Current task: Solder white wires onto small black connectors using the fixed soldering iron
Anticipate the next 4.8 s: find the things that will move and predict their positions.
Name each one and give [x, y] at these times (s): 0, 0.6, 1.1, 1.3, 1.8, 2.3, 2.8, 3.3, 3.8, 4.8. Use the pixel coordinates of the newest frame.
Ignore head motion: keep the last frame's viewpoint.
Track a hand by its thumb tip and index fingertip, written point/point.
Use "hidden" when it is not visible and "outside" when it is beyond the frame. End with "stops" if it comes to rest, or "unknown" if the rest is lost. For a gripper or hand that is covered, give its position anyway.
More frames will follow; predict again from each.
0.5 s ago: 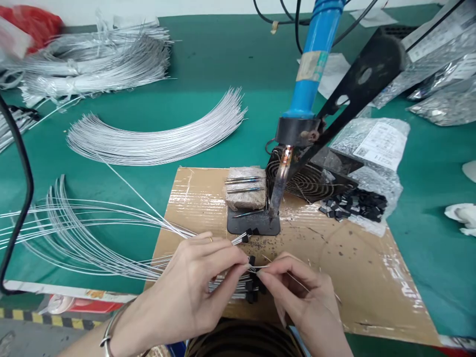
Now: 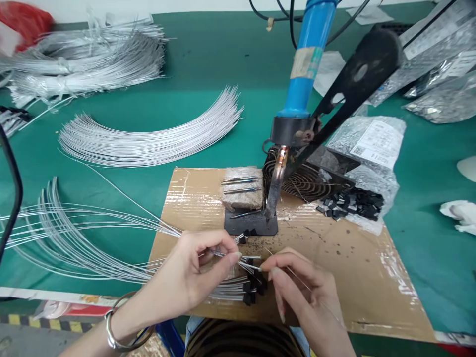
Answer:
bunch of white wires: [119, 211] [117, 217] [135, 221] [135, 220] [131, 219] [133, 218] [134, 217] [137, 217] stops
thin solder wire: [306, 287] [296, 282] [315, 273] [380, 268] [383, 277] [356, 274] [333, 275] [311, 270] [312, 274] [313, 276]
small black connector: hidden hidden hidden hidden [332, 217] [305, 233] [285, 245] [265, 248] [265, 250] [266, 252]
left hand: [242, 254]/[235, 269] [241, 264]/[231, 279] [250, 261]/[244, 271] [250, 249]/[242, 263] [252, 249]/[247, 258] [251, 243]/[249, 253] [249, 243]/[249, 253] [254, 246]/[254, 258] [258, 249]/[257, 262] [260, 248]/[257, 262]
right hand: [272, 265]/[262, 276] [251, 276]/[253, 288] [281, 254]/[278, 253] [333, 218]/[335, 214] [333, 222]/[339, 221] [304, 240]/[311, 233] [288, 241]/[285, 241] [271, 245]/[266, 248] [269, 247]/[265, 248] [272, 251]/[269, 244]

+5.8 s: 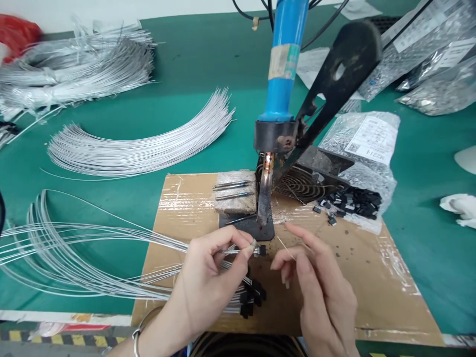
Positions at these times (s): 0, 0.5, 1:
thin solder wire: [293, 258] [308, 285] [306, 286]
small black connector: [261, 250] [261, 239] [261, 233]
left hand: [254, 246]/[252, 258] [253, 238]/[252, 248] [254, 231]/[254, 240]
right hand: [301, 252]/[288, 229] [290, 253]/[291, 265] [282, 249]/[285, 270]

